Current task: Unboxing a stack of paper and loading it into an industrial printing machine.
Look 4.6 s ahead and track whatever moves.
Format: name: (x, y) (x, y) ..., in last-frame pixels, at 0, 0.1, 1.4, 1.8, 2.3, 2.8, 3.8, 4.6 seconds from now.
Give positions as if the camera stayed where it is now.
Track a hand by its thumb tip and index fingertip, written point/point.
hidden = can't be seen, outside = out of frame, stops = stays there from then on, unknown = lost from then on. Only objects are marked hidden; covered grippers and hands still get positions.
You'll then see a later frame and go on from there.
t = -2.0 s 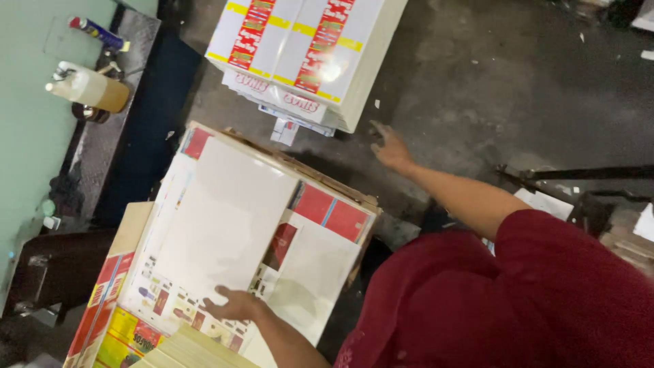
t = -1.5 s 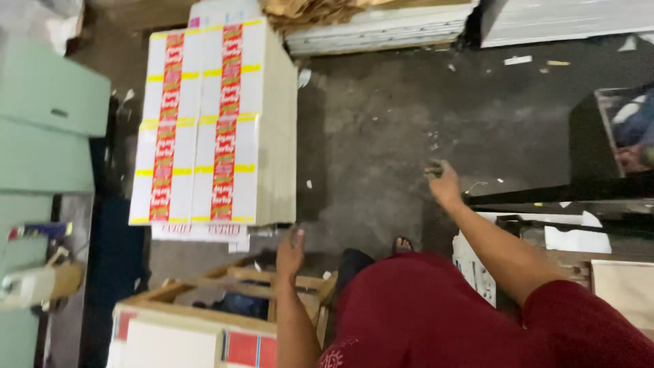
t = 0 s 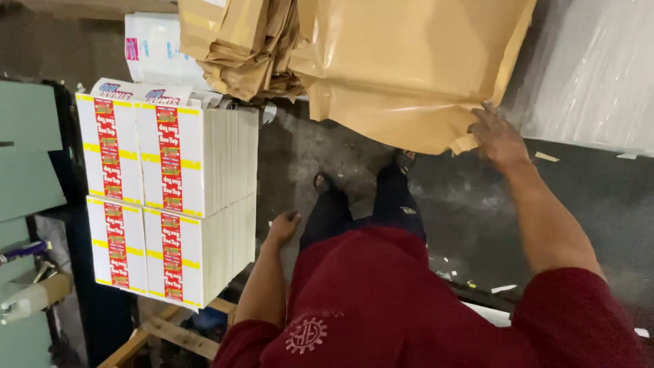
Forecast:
empty brown paper wrapper: (409, 61) (419, 53) (415, 68) (404, 49) (363, 41) (332, 23) outside outside
taped brown paper package: hidden hidden hidden hidden (481, 39) (481, 39) (436, 41) (397, 67)
left hand: (300, 216)/(295, 212) (301, 208)/(297, 205) (289, 32)/(287, 35) (332, 85)/(323, 80) (308, 46)/(295, 38) (249, 25)/(236, 10) (271, 40)/(270, 38) (314, 64)/(310, 82)
right hand: (484, 146)/(472, 128) (491, 138)/(481, 120) (477, 97)/(522, 88) (488, 41)/(508, 27) (392, 101)/(398, 71) (351, 51)/(357, 47) (459, 45)/(485, 41) (470, 100)/(491, 113)

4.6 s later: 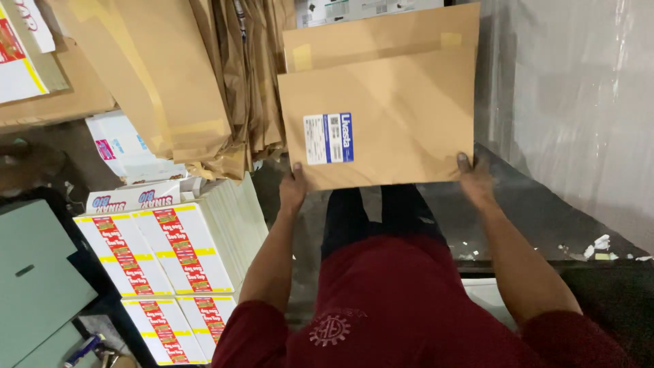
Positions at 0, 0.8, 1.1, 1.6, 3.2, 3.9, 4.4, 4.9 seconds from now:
taped brown paper package: (378, 121) (397, 72) (380, 76) (379, 73) (383, 83) (383, 83) (383, 83) (387, 78)
small metal blade: hidden hidden hidden hidden hidden (300, 54) (299, 58) (308, 73)
left hand: (299, 162)/(299, 171) (250, 92)/(266, 76) (268, 110)/(278, 108) (295, 129)/(298, 121) (266, 156)/(267, 151) (295, 176)/(296, 173) (274, 157)/(272, 153) (279, 87)/(290, 65)
right hand: (462, 155)/(485, 155) (508, 72)/(499, 66) (455, 88)/(480, 87) (464, 97)/(477, 100) unknown

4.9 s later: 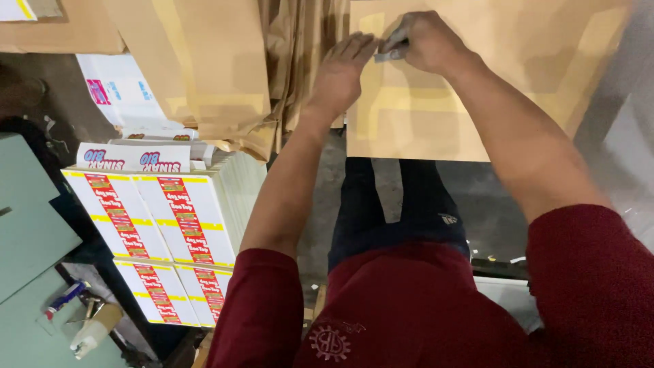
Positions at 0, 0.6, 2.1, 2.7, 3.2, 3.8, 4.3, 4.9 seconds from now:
taped brown paper package: (480, 77) (480, 88) (459, 82) (451, 96) (448, 92) (455, 83) (454, 81) (456, 76)
small metal blade: (390, 55) (388, 105) (371, 144) (416, 150) (528, 168) (522, 151) (531, 106) (545, 76)
left hand: (351, 68)/(372, 42) (358, 63)/(372, 51) (370, 57)/(373, 38) (360, 97)/(342, 68) (380, 82)/(349, 51) (378, 78)/(346, 49) stops
right hand: (392, 57)/(386, 49) (391, 101)/(385, 95) (374, 149)/(370, 139) (425, 163)/(427, 152) (520, 181)/(523, 178) (514, 156)/(523, 152) (524, 107)/(533, 106) (531, 80)/(543, 84)

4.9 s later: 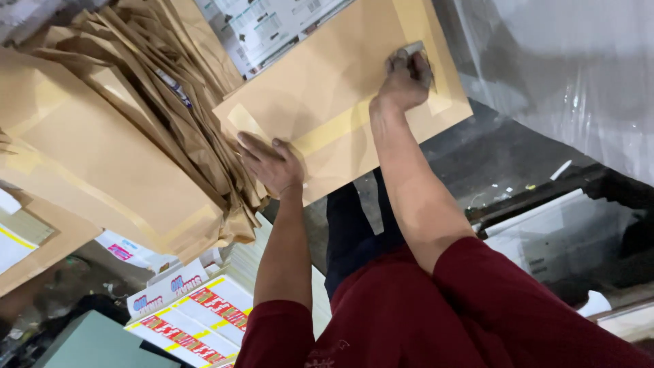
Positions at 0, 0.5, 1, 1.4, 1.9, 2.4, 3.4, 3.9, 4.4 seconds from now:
taped brown paper package: (342, 94) (343, 96) (337, 96) (334, 109) (338, 99) (330, 117) (320, 145) (321, 139) (325, 144)
small metal blade: (411, 49) (398, 30) outside (417, 14) (343, 50) (272, 171) (256, 194) (262, 182) (291, 165)
left hand: (275, 140)/(237, 136) (274, 141)/(237, 136) (273, 140)/(236, 135) (253, 151)/(226, 147) (263, 173)/(265, 170) (255, 165)/(261, 162) (228, 187)/(233, 187) (229, 186)/(233, 185) (221, 187)/(225, 184)
right hand: (402, 60)/(415, 55) (389, 30)/(399, 26) outside (406, 35)/(410, 23) (358, 64)/(356, 57) (288, 175)/(289, 172) (260, 203)/(264, 202) (259, 186)/(264, 187) (288, 167)/(292, 169)

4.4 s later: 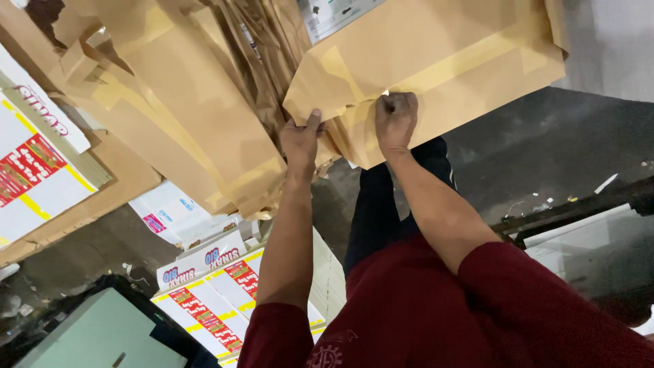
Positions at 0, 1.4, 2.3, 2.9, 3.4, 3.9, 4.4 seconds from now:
taped brown paper package: (434, 66) (504, 27) (521, 60) (523, 46) (448, 36) (494, 33) (493, 51)
small metal blade: (386, 96) (571, 29) hidden hidden hidden hidden hidden
left hand: (317, 110)/(316, 111) (408, 102)/(396, 80) (544, 34)/(549, 13) outside outside (365, 91)/(355, 77) (379, 118)/(362, 137)
right hand: (382, 99)/(387, 101) (565, 26)/(574, 20) unknown

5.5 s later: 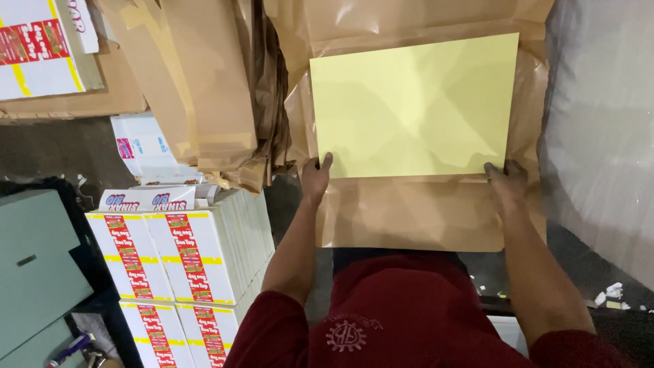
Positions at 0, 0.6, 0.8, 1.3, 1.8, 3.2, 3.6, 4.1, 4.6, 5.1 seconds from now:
paper stack with yellow and white faces: (411, 110) (428, 103) (445, 108) (432, 107) (441, 109) (350, 302) outside outside outside outside
left hand: (330, 155)/(325, 158) (326, 140)/(321, 144) (313, 98)/(315, 114) (272, 64)/(307, 90) (327, 103)/(298, 74) outside outside outside outside outside
right hand: (488, 165)/(493, 163) (526, 143)/(556, 123) (598, 84)/(633, 53) (560, 94)/(580, 49) (516, 107)/(558, 86) (343, 245)/(359, 236) (317, 361)/(327, 339) outside outside outside

